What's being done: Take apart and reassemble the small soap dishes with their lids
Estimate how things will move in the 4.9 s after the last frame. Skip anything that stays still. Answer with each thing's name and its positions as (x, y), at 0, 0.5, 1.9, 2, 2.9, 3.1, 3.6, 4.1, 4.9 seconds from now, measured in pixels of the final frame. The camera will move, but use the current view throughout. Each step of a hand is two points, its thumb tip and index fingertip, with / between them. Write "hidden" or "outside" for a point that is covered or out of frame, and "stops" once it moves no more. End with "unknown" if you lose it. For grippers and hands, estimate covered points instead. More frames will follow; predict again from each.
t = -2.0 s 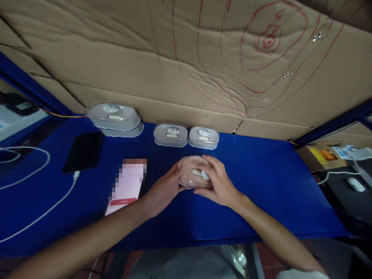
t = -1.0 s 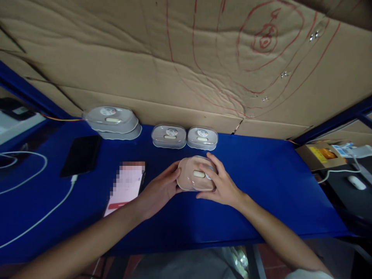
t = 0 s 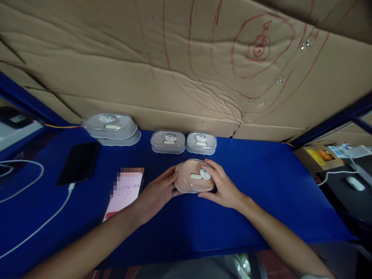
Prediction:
peach soap dish shell: (194, 178) (194, 179) (236, 150) (232, 148) (210, 145) stops
clear lid of peach dish: (196, 174) (196, 175) (239, 146) (234, 144) (211, 140) stops
cream base of peach dish: (196, 177) (197, 177) (240, 151) (235, 148) (209, 145) stops
gray soap dish shell: (168, 143) (168, 143) (179, 154) (181, 160) (197, 193) (197, 186) (194, 180) (197, 183) (214, 168)
clear lid of gray dish: (169, 139) (169, 139) (179, 149) (181, 155) (200, 189) (203, 181) (218, 173) (236, 161) (248, 158)
cream base of gray dish: (169, 143) (169, 143) hidden hidden (199, 187) (200, 182) (194, 177) (197, 179) (197, 188)
left hand: (179, 169)/(189, 165) (181, 172)/(190, 167) (180, 160)/(184, 146) (178, 166)/(185, 153) (193, 206)/(193, 166) (196, 200)/(190, 162) (192, 185)/(186, 160) (194, 190)/(190, 162) (184, 204)/(192, 171)
right hand: (199, 195)/(201, 164) (200, 197)/(201, 166) (242, 158)/(242, 144) (236, 156)/(236, 141) (198, 210)/(192, 180) (207, 193)/(201, 168) (220, 183)/(215, 163) (232, 172)/(230, 157) (219, 182)/(214, 165)

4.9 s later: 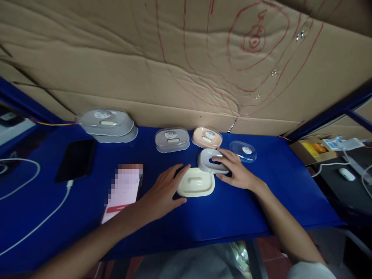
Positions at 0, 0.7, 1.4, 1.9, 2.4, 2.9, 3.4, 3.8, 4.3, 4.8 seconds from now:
gray soap dish shell: (212, 162) (212, 159) (190, 172) (190, 179) (194, 180) (196, 180) (218, 173) (236, 145) stops
clear lid of gray dish: (243, 151) (243, 151) (242, 148) (202, 175) (200, 176) (198, 175) (219, 168) (237, 141) stops
cream base of gray dish: (196, 183) (195, 172) (191, 169) (199, 177) (201, 177) (201, 177) (219, 171) (235, 144) stops
gray soap dish shell: (172, 141) (172, 141) (172, 141) (172, 141) (172, 141) (172, 141) (172, 141) (182, 154) (188, 176) (188, 178)
clear lid of gray dish: (172, 137) (172, 137) (172, 137) (172, 137) (172, 137) (172, 137) (172, 137) (182, 149) (188, 170) (203, 163)
cream base of gray dish: (173, 140) (173, 140) (173, 140) (173, 140) (173, 140) (173, 140) (178, 147) (183, 152) (185, 163) (188, 176)
left hand: (184, 198)/(191, 166) (192, 181)/(184, 155) (183, 168)/(184, 157) (188, 175)/(188, 158) (187, 173)/(189, 160) (186, 171)/(190, 161) (180, 161)/(183, 147) (176, 161)/(180, 148) (183, 187)/(188, 163) (185, 193)/(185, 155)
right hand: (217, 176)/(212, 160) (217, 170)/(212, 152) (234, 153)/(242, 136) (204, 183)/(210, 157) (197, 200)/(202, 168) (197, 201)/(200, 165) (219, 183)/(218, 162) (233, 154)/(235, 136) (203, 167)/(194, 151) (205, 179)/(200, 158)

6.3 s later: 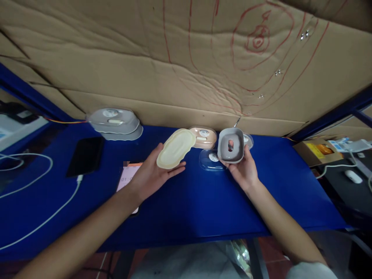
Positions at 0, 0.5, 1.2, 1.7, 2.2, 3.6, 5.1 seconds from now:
peach soap dish shell: (204, 139) (204, 139) (204, 139) (204, 139) (204, 139) (198, 175) (208, 170)
clear lid of peach dish: (204, 134) (204, 134) (204, 134) (204, 134) (204, 134) (224, 154) (233, 154)
cream base of peach dish: (202, 139) (202, 139) (202, 139) (202, 139) (202, 139) hidden (188, 194)
gray soap dish shell: (231, 146) (193, 172) (193, 169) (194, 175) (248, 173) (208, 137) (208, 137)
clear lid of gray dish: (212, 160) (212, 160) (206, 154) (196, 171) (253, 169) (209, 133) (209, 133)
cream base of gray dish: (176, 149) (176, 170) (194, 168) (195, 174) (251, 173) (208, 137) (208, 137)
left hand: (168, 145)/(179, 148) (191, 188)/(187, 153) (183, 163)/(184, 152) (183, 160)/(190, 157) (202, 152)/(203, 134) (182, 164)/(184, 153) (172, 208)/(188, 175)
right hand: (245, 142)/(232, 140) (198, 192)/(192, 171) (215, 166)/(212, 148) (198, 195)/(196, 166) (253, 185)/(253, 165) (237, 145)/(219, 148) (230, 165)/(232, 145)

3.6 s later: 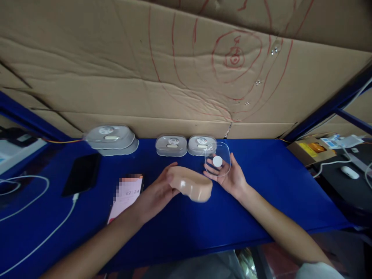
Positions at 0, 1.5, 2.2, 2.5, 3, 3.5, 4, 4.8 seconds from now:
peach soap dish shell: (192, 184) (203, 178) (196, 172) (188, 181) (183, 182) (183, 184) (186, 190) (186, 195)
clear lid of peach dish: (217, 160) (226, 160) (230, 162) (230, 162) (230, 162) (222, 163) (194, 187) (195, 191)
cream base of peach dish: hidden (185, 205) (188, 186) (190, 199) hidden hidden hidden hidden
left hand: (175, 175)/(178, 164) (169, 221)/(184, 185) (180, 179)/(181, 168) (180, 181)/(180, 166) (179, 181)/(176, 163) (179, 185)/(178, 170) (192, 209)/(182, 174) (193, 218)/(185, 175)
right hand: (230, 151)/(213, 155) (224, 171)/(225, 152) (210, 177)/(200, 177) (196, 207)/(189, 186) (197, 206)/(189, 185) (227, 175)/(225, 154) (200, 209)/(198, 175) (200, 225)/(196, 179)

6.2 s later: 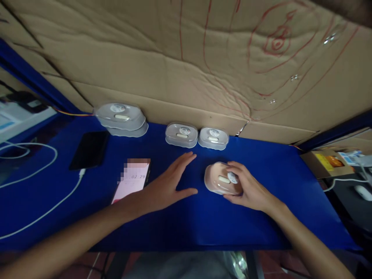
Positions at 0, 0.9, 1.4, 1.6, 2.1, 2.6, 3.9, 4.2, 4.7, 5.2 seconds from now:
peach soap dish shell: (221, 180) (218, 140) (213, 140) stops
clear lid of peach dish: (224, 177) (220, 136) (215, 135) stops
cream base of peach dish: (223, 180) (221, 140) (214, 140) stops
gray soap dish shell: (181, 136) (204, 191) (199, 187) (201, 189) (212, 168) (227, 157) (215, 164) (195, 180) (198, 192) (255, 160)
clear lid of gray dish: (183, 133) (205, 185) (218, 167) (217, 161) (225, 159) stops
cream base of gray dish: (182, 136) (200, 187) (199, 186) (201, 187) (200, 196) (198, 188) (193, 178) (180, 176) (203, 189) (236, 168)
left hand: (196, 191)/(197, 155) (196, 205)/(207, 181) (191, 204)/(196, 166) (194, 206)/(196, 166) (195, 217)/(199, 168) (193, 201)/(197, 173) (190, 186)/(182, 157) (196, 201)/(189, 160) (197, 226)/(200, 166) (219, 180)/(221, 155)
right hand: (227, 197)/(226, 170) (222, 146)/(226, 131) (220, 180)/(216, 165) (220, 177)/(216, 164) (220, 180)/(215, 172) (238, 163)/(227, 159) (222, 183)/(219, 171) (203, 211)/(200, 188) (205, 211)/(201, 197) (250, 177)/(255, 159)

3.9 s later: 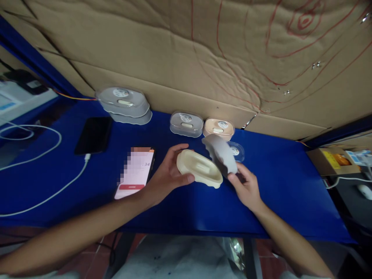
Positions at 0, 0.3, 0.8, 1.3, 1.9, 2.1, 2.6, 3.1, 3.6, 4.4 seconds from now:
gray soap dish shell: (221, 155) (200, 171) (203, 182) (262, 154) (260, 147) (239, 160) (210, 175) (209, 174) (210, 172) (258, 147)
clear lid of gray dish: (236, 152) (236, 152) (236, 152) (236, 152) (213, 174) (208, 161) (212, 171) (211, 170) (212, 168) (260, 143)
cream base of gray dish: (199, 168) (186, 165) (208, 179) (240, 161) (263, 148) (242, 160) (210, 173) (210, 172) (211, 171) (259, 148)
left hand: (196, 176)/(187, 147) (201, 191)/(195, 150) (201, 214)/(206, 157) (223, 172)/(227, 147) (202, 187)/(209, 170) (201, 172)/(202, 155) (180, 180)/(182, 156) (170, 183)/(168, 156) (200, 183)/(203, 149) (195, 162)/(199, 139)
right hand: (227, 175)/(224, 162) (207, 201)/(205, 178) (209, 200)/(205, 187) (254, 170)/(262, 153) (259, 158)/(257, 148) (241, 174)/(239, 158) (220, 189)/(218, 168) (217, 189)/(215, 168) (215, 188)/(216, 166) (260, 156)/(262, 142)

